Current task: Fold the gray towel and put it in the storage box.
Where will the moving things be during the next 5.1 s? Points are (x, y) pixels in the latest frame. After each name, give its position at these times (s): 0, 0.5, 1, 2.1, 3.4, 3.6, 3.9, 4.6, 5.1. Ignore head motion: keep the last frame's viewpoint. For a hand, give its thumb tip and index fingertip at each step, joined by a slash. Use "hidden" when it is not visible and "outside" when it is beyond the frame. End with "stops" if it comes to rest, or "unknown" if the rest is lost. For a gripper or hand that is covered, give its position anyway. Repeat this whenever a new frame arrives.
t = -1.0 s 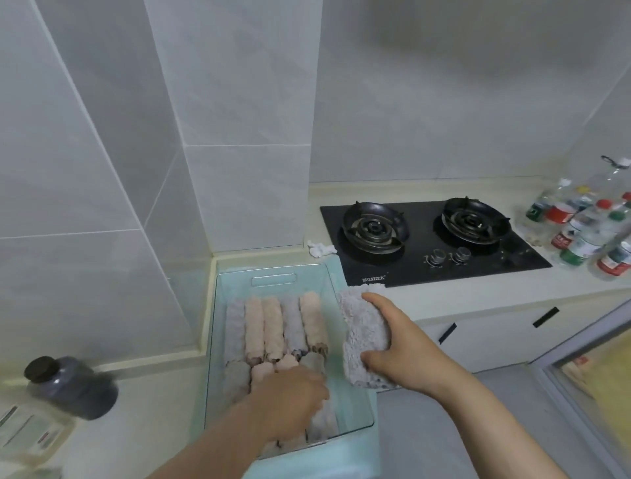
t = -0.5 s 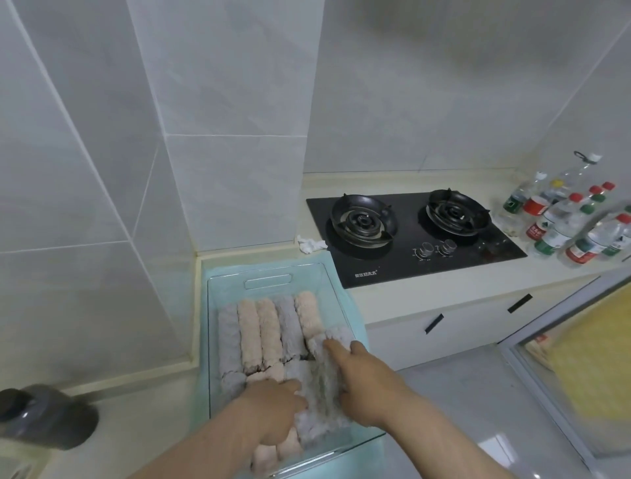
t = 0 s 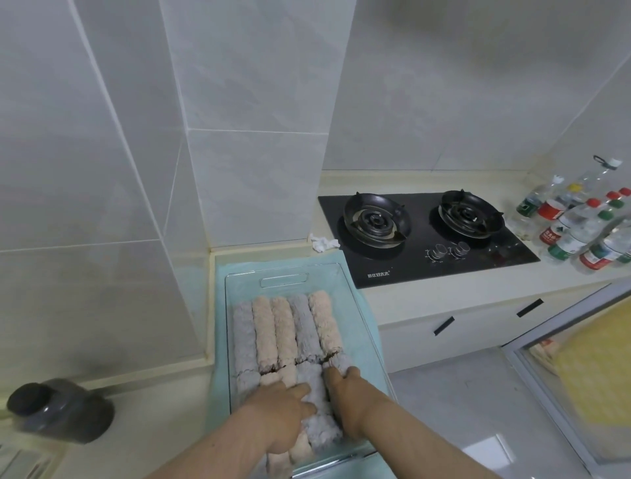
folded gray towel: (343, 393) (352, 405) (351, 392) stops
left hand: (295, 421)/(318, 407) (287, 434)/(305, 407) (284, 441)/(300, 416) (307, 412)/(299, 417) (298, 412)/(289, 398) (311, 420)/(286, 399) (319, 414)/(293, 400) (312, 410)/(291, 404) (323, 400)/(308, 392)
right hand: (345, 431)/(328, 370) (345, 382)/(336, 359) (351, 406)/(325, 370) (306, 370)/(281, 375) (287, 340)/(259, 351) (288, 338)/(261, 342) (288, 346)/(260, 346) (278, 341)/(260, 341) (315, 319)/(302, 328)

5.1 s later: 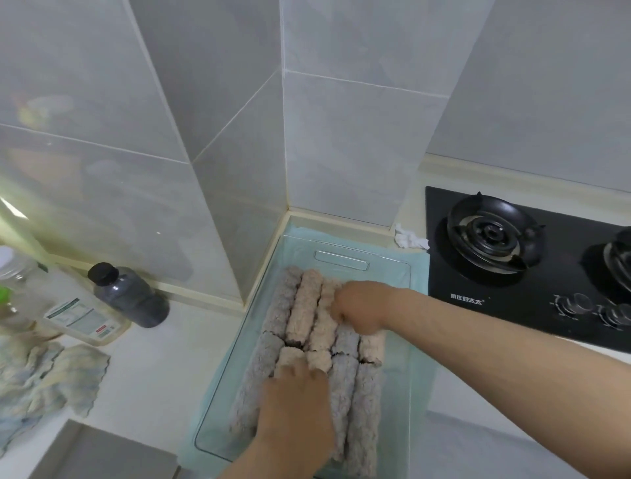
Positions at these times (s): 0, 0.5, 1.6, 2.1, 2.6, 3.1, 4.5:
left hand: (323, 404)/(314, 386) (344, 418)/(336, 393) (333, 416)/(314, 365) (367, 433)/(352, 401) (383, 433)/(358, 372) (331, 440)/(328, 414) (297, 458)/(282, 465)
right hand: (357, 315)/(341, 319) (358, 324)/(335, 326) (360, 355)/(332, 331) (370, 308)/(367, 315) (375, 329)/(358, 331) (362, 322)/(338, 323) (345, 302)/(316, 298)

